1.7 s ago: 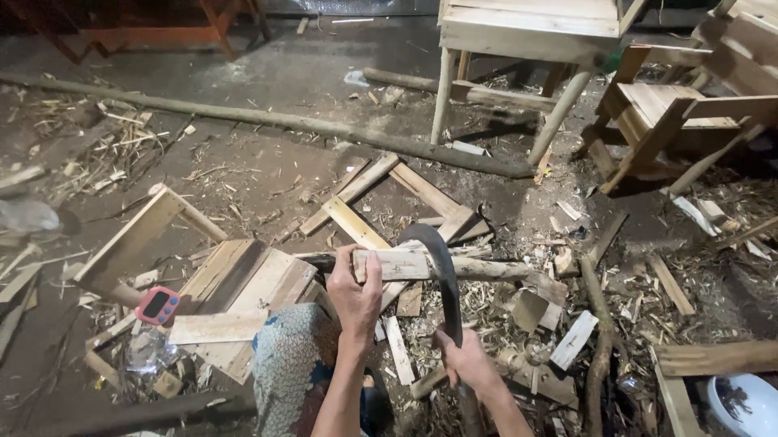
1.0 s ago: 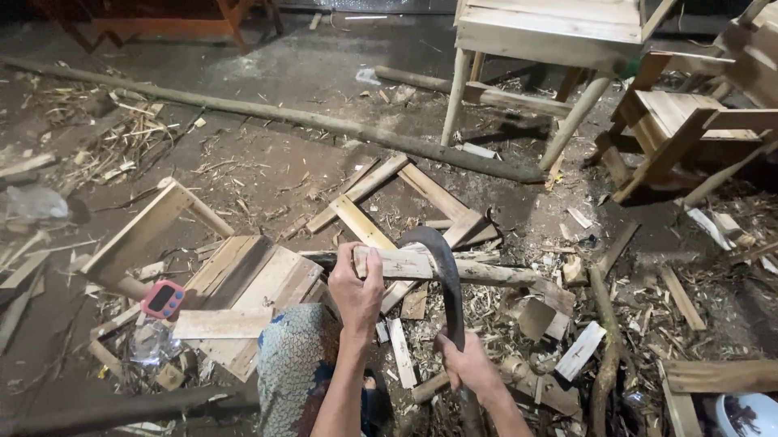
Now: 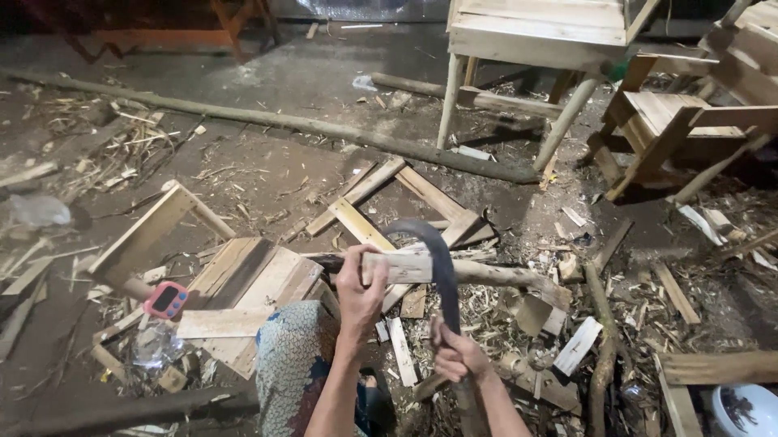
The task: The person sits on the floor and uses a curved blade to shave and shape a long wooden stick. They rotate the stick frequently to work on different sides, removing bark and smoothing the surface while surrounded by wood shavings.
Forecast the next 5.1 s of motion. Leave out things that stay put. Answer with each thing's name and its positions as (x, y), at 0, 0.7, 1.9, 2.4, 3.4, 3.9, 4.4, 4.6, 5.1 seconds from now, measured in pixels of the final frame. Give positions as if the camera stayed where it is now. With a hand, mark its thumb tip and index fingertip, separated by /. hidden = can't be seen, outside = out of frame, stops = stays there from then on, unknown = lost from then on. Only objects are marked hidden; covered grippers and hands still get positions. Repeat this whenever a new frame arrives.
peeled wooden stick with a flattened end: (464, 272) (472, 300) (471, 330) (404, 270) (309, 224) (298, 234) (351, 240) (342, 238) (344, 239)
curved sickle blade with wooden handle: (451, 320) (497, 337) (513, 346) (552, 365) (484, 313) (529, 318) (435, 312) (472, 308) (459, 306)
left hand: (386, 264)/(377, 252) (345, 269)/(372, 307) (472, 331)/(465, 300) (400, 270)/(386, 272) (270, 194)/(286, 198) (248, 209)/(269, 214) (309, 216)/(324, 223) (305, 216)/(323, 223) (299, 216)/(318, 219)
right hand: (442, 328)/(438, 337) (487, 337)/(483, 348) (501, 335)/(514, 308) (569, 323)/(531, 313) (479, 312)/(472, 319) (528, 320)/(520, 324) (438, 313)/(434, 317) (464, 309)/(459, 314) (458, 313)/(457, 322)

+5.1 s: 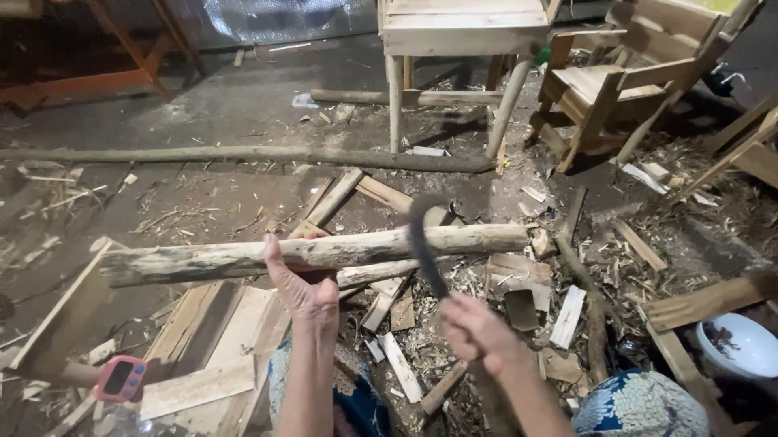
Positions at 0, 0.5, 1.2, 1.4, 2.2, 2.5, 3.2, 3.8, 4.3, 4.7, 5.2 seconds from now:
peeled wooden stick with a flattened end: (319, 254) (311, 253) (317, 253) (316, 252) (352, 257) (355, 248) (323, 269) (314, 270) stops
curved sickle blade with wooden handle: (444, 297) (482, 289) (504, 290) (514, 287) (551, 290) (573, 291) (485, 295) (484, 298) (470, 302) (494, 291) (489, 298)
left hand: (267, 239)/(288, 239) (253, 237)/(276, 238) (264, 233)/(292, 234) (264, 232)/(292, 236) (301, 241)/(314, 244) (342, 234)/(362, 214) (403, 253)/(390, 232) (409, 255)/(396, 233) (407, 255)/(400, 233) (408, 258)/(396, 235) (405, 259)/(393, 234)
right hand: (444, 305)/(445, 313) (484, 293)/(480, 301) (500, 285)/(497, 296) (509, 288)/(505, 298) (556, 273)/(558, 293) (575, 259)/(588, 300) (487, 300)/(480, 308) (484, 301)/(481, 309) (472, 308)/(463, 314) (489, 299)/(478, 298) (490, 302)/(480, 306)

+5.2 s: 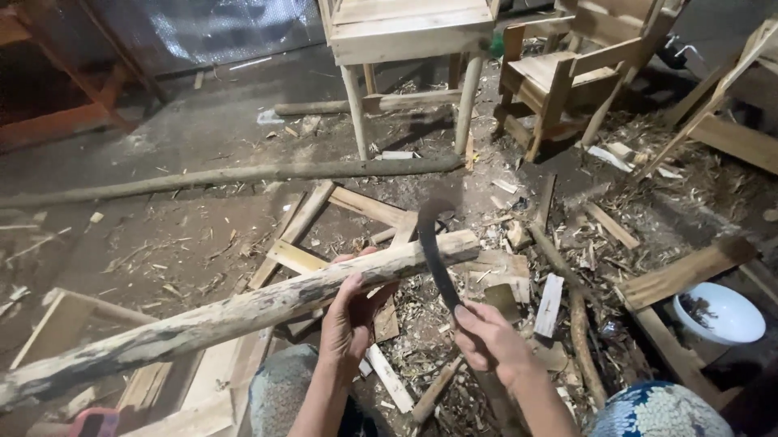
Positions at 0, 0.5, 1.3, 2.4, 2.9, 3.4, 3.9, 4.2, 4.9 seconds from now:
peeled wooden stick with a flattened end: (261, 306) (260, 308) (257, 309) (260, 313) (260, 311) (258, 318) (261, 322) (261, 320) (253, 336)
curved sickle blade with wooden handle: (455, 308) (454, 308) (487, 295) (468, 304) (490, 296) (485, 302) (467, 310) (467, 309) (507, 300)
left hand: (361, 280)/(349, 254) (361, 280)/(358, 258) (355, 282)/(346, 258) (370, 286)/(358, 261) (358, 285)/(345, 262) (366, 301)/(350, 267) (374, 310)/(361, 275) (375, 312)/(365, 277) (365, 316)/(357, 280)
right hand: (455, 313)/(447, 317) (461, 310)/(454, 303) (481, 299)/(476, 307) (466, 308)/(459, 307) (483, 301)/(480, 311) (481, 305)/(478, 314) (465, 316)/(460, 320) (465, 316)/(465, 322) (502, 298)/(498, 307)

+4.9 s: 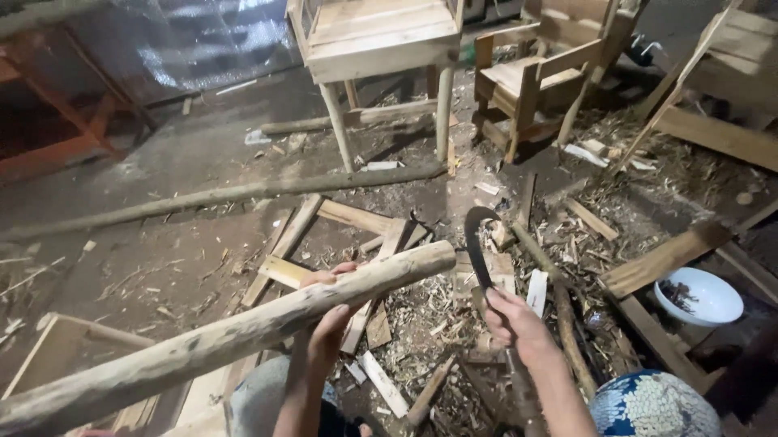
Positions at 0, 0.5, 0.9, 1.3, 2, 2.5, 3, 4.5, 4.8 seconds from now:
peeled wooden stick with a flattened end: (241, 333) (274, 299) (244, 301) (226, 308) (235, 309) (220, 308) (227, 313) (237, 305) (253, 303)
curved sickle blade with wooden handle: (490, 294) (465, 299) (455, 299) (470, 296) (446, 313) (456, 302) (472, 296) (480, 298) (453, 306)
left hand: (347, 311)/(338, 277) (313, 275)/(321, 276) (314, 278)/(314, 288) (336, 286)/(311, 252) (328, 282)/(335, 273) (317, 279)/(326, 279) (355, 296)/(360, 265) (328, 287)/(340, 269) (332, 281)/(342, 275)
right hand: (485, 293)/(482, 301) (466, 303)/(464, 314) (457, 304)/(452, 313) (471, 300)/(468, 309) (449, 315)/(444, 325) (458, 308)/(449, 284) (472, 298)/(474, 269) (484, 300)/(477, 314) (452, 312)/(447, 324)

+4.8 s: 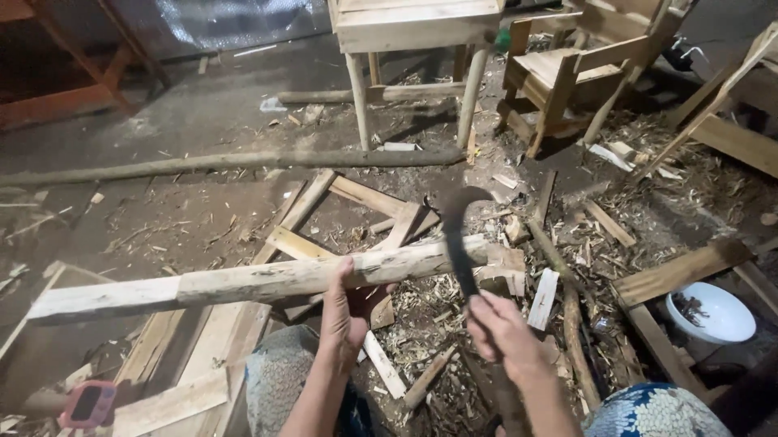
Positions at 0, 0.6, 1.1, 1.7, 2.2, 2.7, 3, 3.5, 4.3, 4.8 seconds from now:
peeled wooden stick with a flattened end: (267, 282) (262, 285) (258, 285) (250, 289) (262, 289) (260, 285) (262, 284) (263, 287) (344, 276) (339, 275)
curved sickle blade with wooden handle: (472, 297) (448, 305) (443, 307) (465, 299) (455, 307) (493, 289) (445, 304) (459, 299) (509, 292) (450, 300)
left hand: (350, 264)/(359, 258) (348, 265)/(358, 262) (359, 266)/(367, 259) (364, 265)/(373, 264) (356, 265)/(364, 262) (329, 263)/(338, 264) (338, 262)/(347, 263) (360, 268)/(369, 273) (297, 268)/(318, 262) (293, 273)/(323, 262)
right hand: (470, 303)/(464, 315) (445, 314)/(441, 324) (443, 315)/(442, 326) (464, 303)/(455, 306) (459, 308)/(457, 317) (493, 297)/(485, 303) (449, 310)/(443, 316) (460, 304)/(450, 299) (512, 287)/(494, 281) (453, 305)/(440, 303)

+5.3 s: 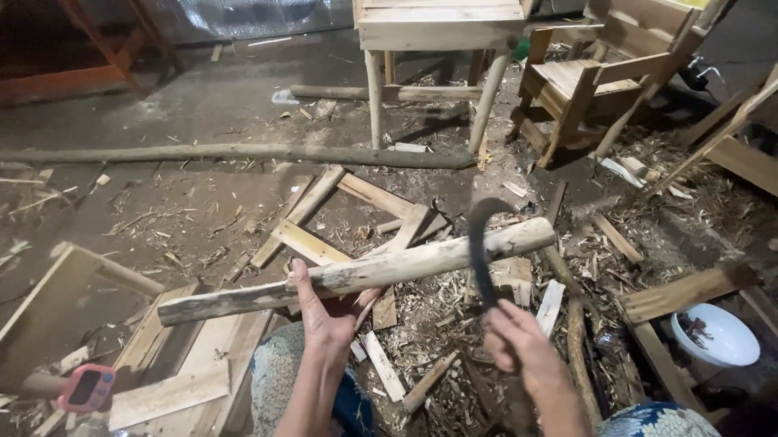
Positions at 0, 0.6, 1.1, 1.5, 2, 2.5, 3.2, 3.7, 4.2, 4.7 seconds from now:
peeled wooden stick with a flattened end: (359, 274) (358, 275) (311, 283) (317, 285) (302, 286) (314, 290) (313, 290) (308, 290) (257, 284) (262, 272)
curved sickle blade with wooden handle: (491, 305) (543, 307) (460, 317) (457, 321) (505, 302) (455, 320) (478, 315) (488, 314) (543, 337) (462, 338)
left hand: (298, 262)/(324, 271) (323, 258)/(347, 265) (364, 268)/(375, 263) (349, 269)/(359, 269) (345, 267)/(352, 269) (353, 269)/(360, 275) (355, 268)/(361, 276) (353, 268)/(357, 277) (346, 270)/(348, 274) (367, 264)/(357, 271)
right hand: (493, 312)/(480, 307) (547, 300)/(537, 287) (465, 322)/(459, 336) (461, 324)/(456, 340) (500, 313)/(494, 327) (462, 322)/(458, 336) (478, 319)/(475, 334) (492, 314)/(488, 330) (538, 328)/(536, 322) (461, 338)/(460, 343)

